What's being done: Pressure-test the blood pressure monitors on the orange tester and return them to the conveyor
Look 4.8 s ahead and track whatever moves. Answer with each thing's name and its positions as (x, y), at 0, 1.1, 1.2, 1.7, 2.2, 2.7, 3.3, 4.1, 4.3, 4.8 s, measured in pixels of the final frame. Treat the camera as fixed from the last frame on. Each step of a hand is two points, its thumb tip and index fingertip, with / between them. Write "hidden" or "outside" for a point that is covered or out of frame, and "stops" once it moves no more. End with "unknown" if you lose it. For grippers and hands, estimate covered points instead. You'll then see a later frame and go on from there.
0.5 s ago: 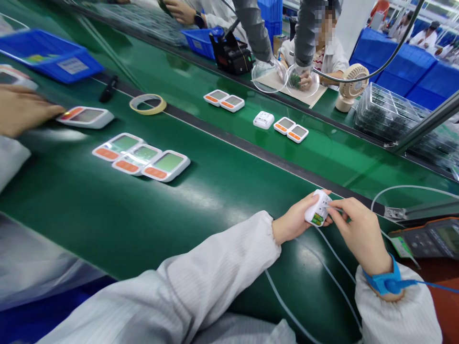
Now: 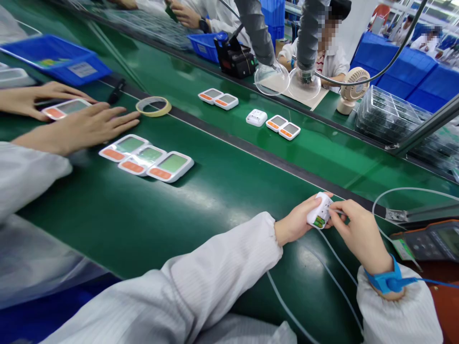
white and orange blood pressure monitor: (320, 210) (320, 211) (320, 211) (321, 211) (321, 212) (321, 213) (321, 212) (323, 207) (333, 202) (332, 204)
branched translucent air tubing: (339, 260) (339, 261) (340, 261) (341, 263) (341, 263) (341, 263) (338, 259) (341, 263) (345, 270) (346, 271)
left hand: (322, 197)/(332, 196) (324, 198)/(333, 196) (324, 198)/(333, 197) (324, 199)/(333, 197) (325, 198)/(334, 197) (327, 200)/(335, 198) (326, 201)/(335, 198) (325, 196)/(327, 193) (334, 213)/(329, 187) (336, 218)/(330, 188)
right hand: (333, 210)/(329, 212) (332, 211)/(329, 213) (332, 211)/(330, 213) (333, 211)/(331, 215) (332, 211)/(330, 214) (330, 213)/(328, 215) (329, 213)/(329, 219) (325, 219)/(332, 191) (340, 209)/(339, 191) (339, 210)/(337, 191)

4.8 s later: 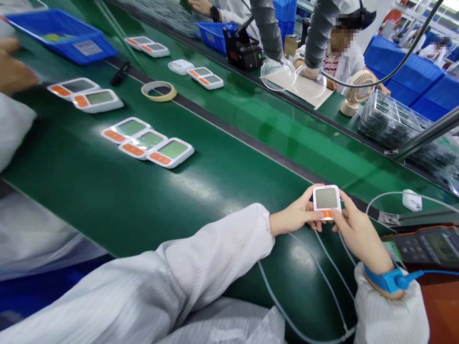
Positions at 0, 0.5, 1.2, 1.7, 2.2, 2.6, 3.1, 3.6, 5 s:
white and orange blood pressure monitor: (327, 203) (327, 203) (326, 203) (326, 203) (327, 203) (326, 203) (355, 201) (356, 206) (356, 209)
white and orange blood pressure monitor: (171, 153) (171, 153) (171, 153) (171, 153) (171, 153) (171, 153) (171, 153) (171, 153) (312, 211)
left hand: (329, 217)/(327, 188) (329, 216)/(327, 189) (329, 217)/(328, 189) (329, 216)/(327, 188) (329, 216)/(327, 188) (328, 217)/(327, 189) (328, 218)/(331, 200) (303, 201)/(306, 194) (317, 198)/(326, 193)
right hand: (333, 209)/(333, 190) (333, 210)/(333, 191) (332, 211)/(335, 192) (332, 210)/(334, 191) (332, 211)/(333, 192) (332, 211)/(332, 192) (359, 207)/(362, 194) (336, 214)/(333, 205) (324, 213)/(321, 214)

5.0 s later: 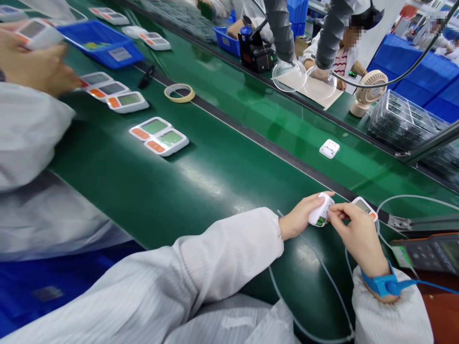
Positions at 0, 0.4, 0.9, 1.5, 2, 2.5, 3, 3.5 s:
white and orange blood pressure monitor: (321, 210) (319, 210) (319, 210) (318, 210) (321, 209) (325, 199) (332, 201) (335, 201)
left hand: (326, 198)/(334, 194) (326, 198)/(334, 194) (326, 199)/(333, 193) (325, 198)/(333, 196) (324, 198)/(333, 192) (329, 200)/(327, 185) (333, 215)/(332, 187) (333, 216)/(331, 188)
right hand: (332, 213)/(328, 213) (331, 212)/(329, 214) (329, 211)/(327, 215) (327, 210)/(325, 216) (331, 210)/(328, 215) (327, 209)/(336, 188) stops

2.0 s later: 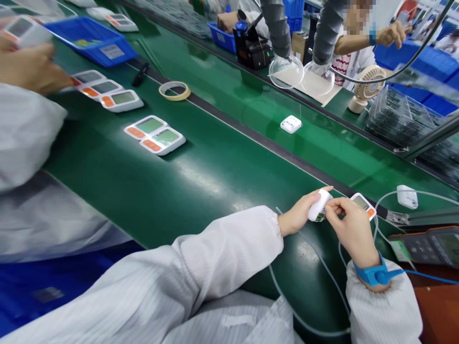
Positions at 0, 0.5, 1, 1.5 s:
white and orange blood pressure monitor: (320, 205) (324, 195) (331, 197) (335, 197)
left hand: (323, 195)/(332, 189) (328, 197)/(326, 182) (332, 211)/(331, 184) (332, 212)/(330, 185)
right hand: (330, 207)/(327, 211) (326, 205)/(334, 184) stops

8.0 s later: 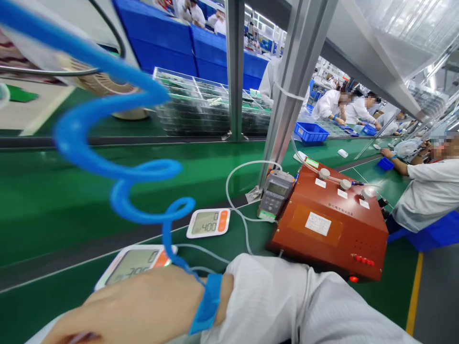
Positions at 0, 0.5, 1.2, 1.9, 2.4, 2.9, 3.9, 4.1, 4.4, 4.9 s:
branched translucent air tubing: (204, 251) outside outside outside outside outside outside outside outside outside

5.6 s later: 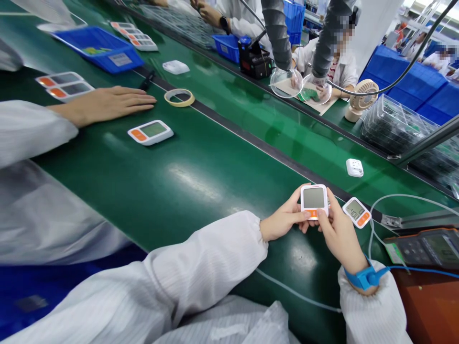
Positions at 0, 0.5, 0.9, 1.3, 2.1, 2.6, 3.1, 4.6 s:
white and orange blood pressure monitor: (314, 202) (314, 202) (314, 202) (314, 202) (313, 202) (318, 226) (338, 245) (338, 249)
white and orange blood pressure monitor: (151, 132) (151, 132) (151, 132) (151, 132) (151, 132) (151, 132) (151, 132) (239, 144)
branched translucent air tubing: (299, 294) (298, 294) (299, 294) (298, 294) (296, 296) (292, 300) (297, 293) (319, 272)
left hand: (313, 215)/(311, 185) (313, 215)/(310, 186) (314, 215)/(311, 187) (314, 215)/(312, 187) (314, 217)/(313, 187) (313, 242)/(327, 202) (301, 217)/(307, 212) (252, 152)/(245, 135)
right hand: (320, 210)/(324, 188) (319, 211)/(324, 189) (319, 211)/(324, 189) (320, 211)/(324, 189) (319, 213)/(325, 189) (324, 241)/(339, 213) (357, 253)/(360, 248) (279, 249)/(273, 243)

